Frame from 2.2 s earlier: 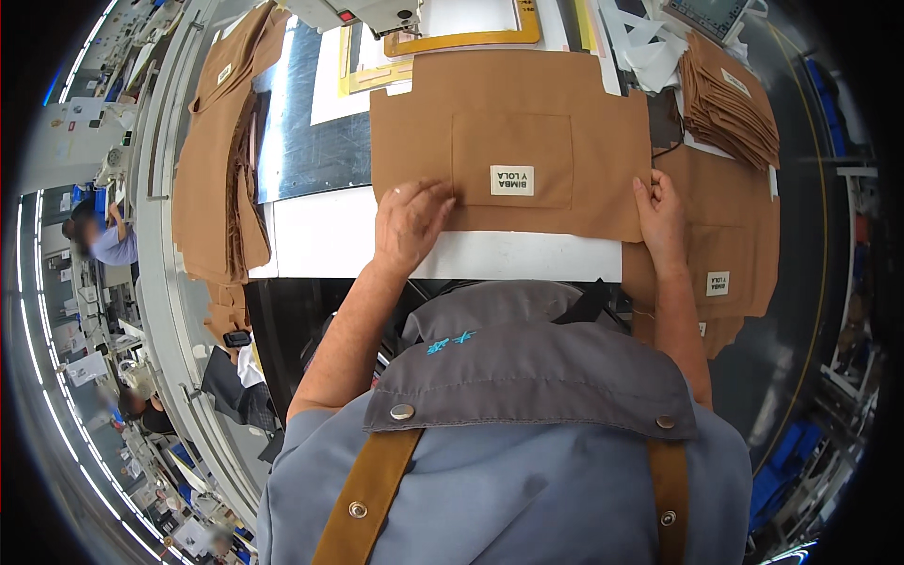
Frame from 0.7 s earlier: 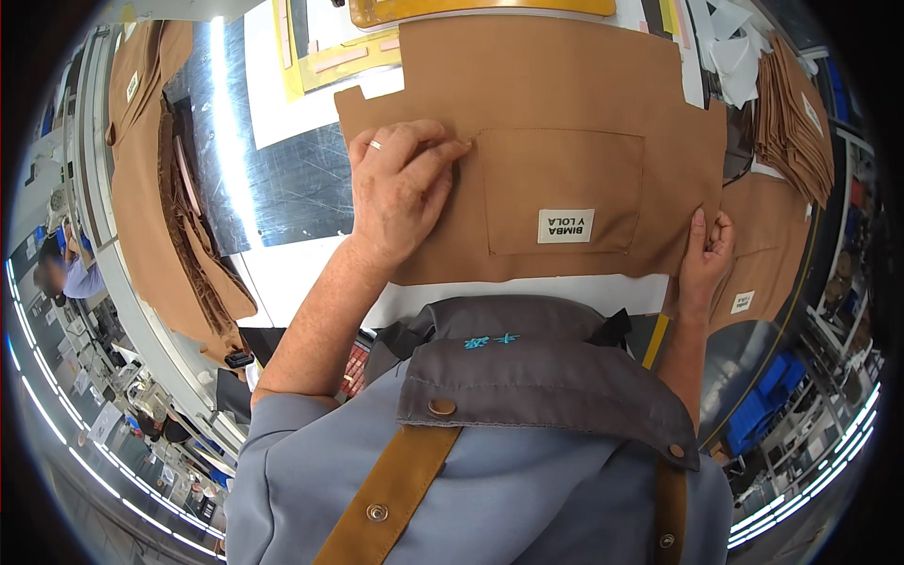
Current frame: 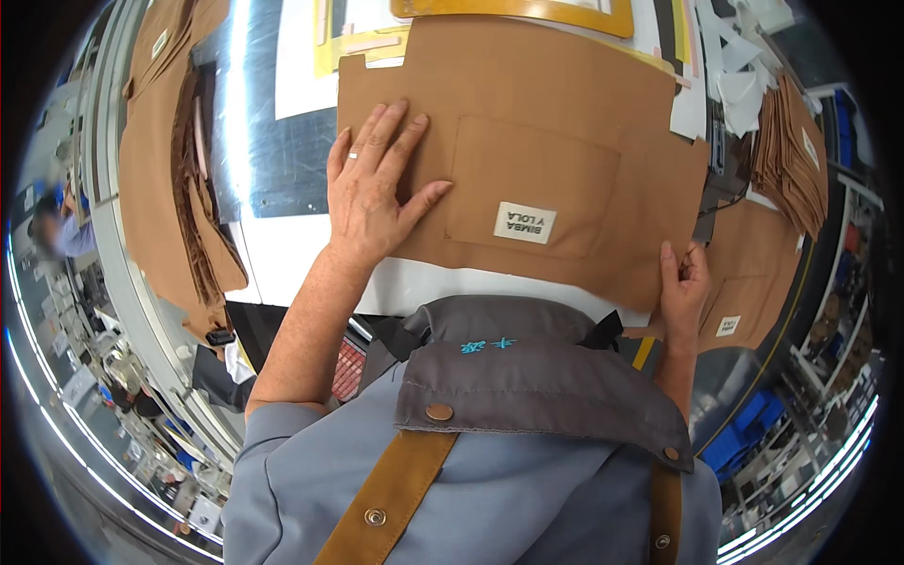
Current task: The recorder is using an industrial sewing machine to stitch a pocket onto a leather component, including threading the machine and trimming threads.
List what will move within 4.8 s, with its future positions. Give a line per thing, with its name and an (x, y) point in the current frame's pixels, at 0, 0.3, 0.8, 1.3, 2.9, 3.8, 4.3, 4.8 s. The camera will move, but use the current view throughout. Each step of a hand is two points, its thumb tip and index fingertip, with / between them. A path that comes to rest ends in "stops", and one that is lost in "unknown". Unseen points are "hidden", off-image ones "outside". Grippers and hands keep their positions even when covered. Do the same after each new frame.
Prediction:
brown panel with labeled pocket: (530, 167) (482, 187) (472, 204) (472, 206) (406, 369) (412, 370) (413, 362) (424, 253)
left hand: (451, 192)/(421, 124) (401, 220)/(315, 167) (399, 247)/(313, 214) (395, 244)/(309, 215) (388, 367)/(390, 315) (412, 374)/(398, 310) (401, 368)/(387, 298) (324, 290)/(291, 240)
right hand: (668, 247)/(669, 244) (631, 260)/(633, 257) (632, 256)/(634, 246) (632, 258)/(635, 248) (416, 359)/(438, 332) (423, 368)/(453, 343) (428, 358)/(455, 336) (674, 195)/(676, 186)

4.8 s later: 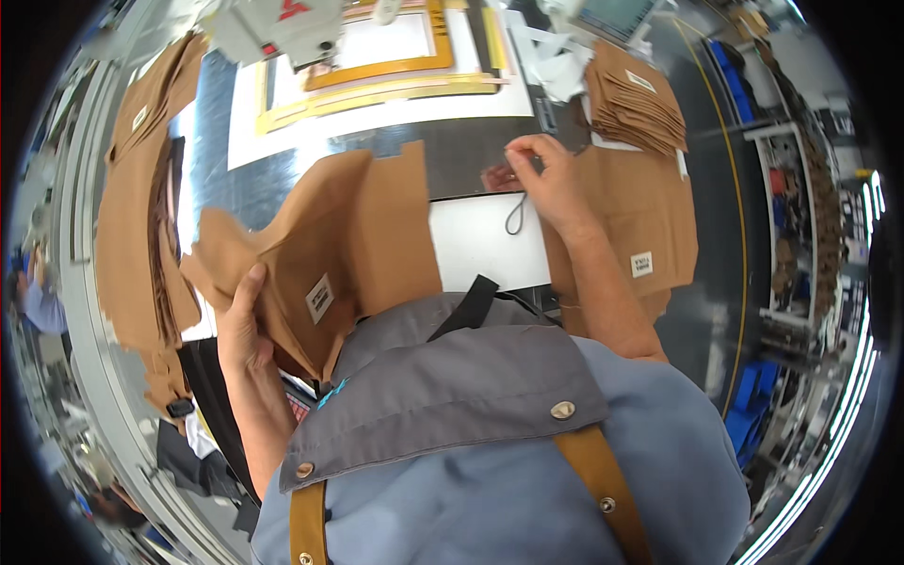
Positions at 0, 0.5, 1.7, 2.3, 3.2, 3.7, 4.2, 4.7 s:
brown panel with labeled pocket: (332, 247) (352, 225) (313, 235) stops
gray thread snips: (545, 112) (551, 110) (319, 217) (321, 214) (320, 214) (319, 212) (324, 202) (318, 219)
left hand: (257, 269)/(236, 249) (282, 228)/(276, 213) (288, 226)/(288, 216) (293, 227)/(295, 217) (295, 224)/(294, 216) unknown
right hand: (512, 155)/(514, 150) (544, 120)/(554, 103) (339, 233)/(341, 200) (335, 226)/(338, 201) (337, 227)/(340, 199) (340, 223)/(337, 195) (345, 219)/(345, 194) (336, 215)/(314, 205)

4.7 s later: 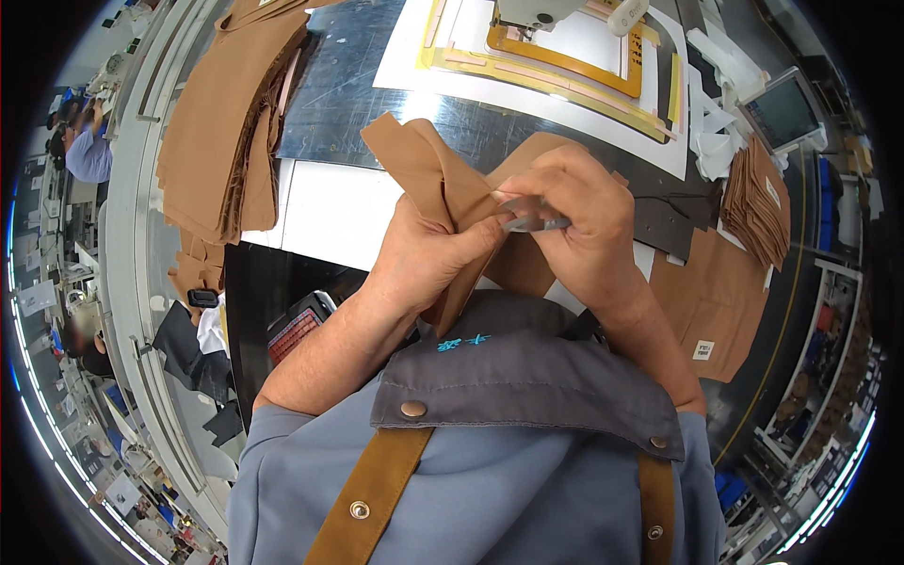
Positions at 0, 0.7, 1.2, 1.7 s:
gray thread snips: (534, 215) (687, 201) (564, 192) (606, 194)
left hand: (503, 222)/(501, 198) (475, 176)/(475, 171) (487, 182)/(485, 174) (474, 176)/(474, 172)
right hand: (520, 205)/(511, 188) (657, 179)/(652, 187) (534, 187)/(537, 161) (565, 179)/(565, 174)

